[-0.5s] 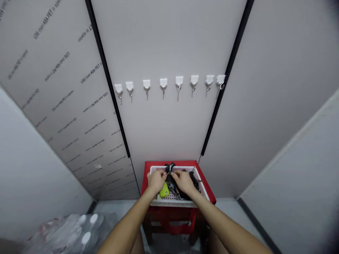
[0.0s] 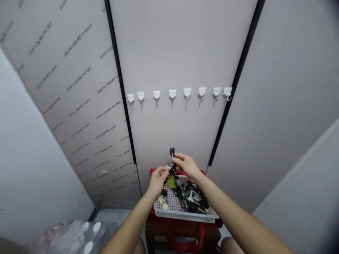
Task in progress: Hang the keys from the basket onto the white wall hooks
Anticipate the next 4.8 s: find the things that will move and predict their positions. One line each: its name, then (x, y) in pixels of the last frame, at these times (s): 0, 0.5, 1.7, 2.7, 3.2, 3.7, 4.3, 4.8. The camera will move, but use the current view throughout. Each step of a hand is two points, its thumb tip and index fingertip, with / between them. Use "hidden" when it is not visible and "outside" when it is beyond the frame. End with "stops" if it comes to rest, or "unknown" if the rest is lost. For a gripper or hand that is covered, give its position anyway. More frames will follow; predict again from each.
key bunch with black strap and yellow-green charms: (172, 174) (146, 146) (138, 139) (134, 138) stops
small bunch of black-headed keys: hidden (171, 179) (171, 179) (168, 177) (166, 176) (156, 135) (141, 112) (142, 114)
left hand: (169, 170)/(169, 171) (148, 133)/(148, 132) (136, 131)/(138, 130) (164, 179)/(166, 173) (157, 175)/(157, 165) (155, 138)/(153, 136) (139, 113)/(138, 113) (164, 170)/(165, 166)
right hand: (172, 158)/(171, 157) (137, 115)/(140, 115) (129, 116)/(133, 116) (171, 170)/(168, 169) (167, 171)/(163, 168) (155, 129)/(152, 128) (143, 102)/(139, 101) (178, 184)/(176, 184)

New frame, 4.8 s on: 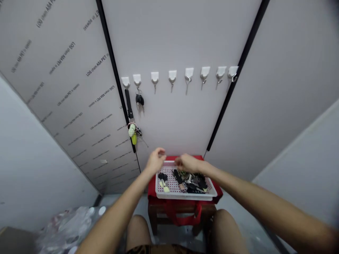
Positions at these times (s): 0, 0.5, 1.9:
keys with black and copper strap: (181, 184) (180, 172) (157, 108)
left hand: (164, 156)/(166, 152) (176, 168)/(179, 167) (162, 128)/(162, 124)
right hand: (178, 168)/(177, 169) (179, 175)/(177, 174) (164, 109)/(163, 110)

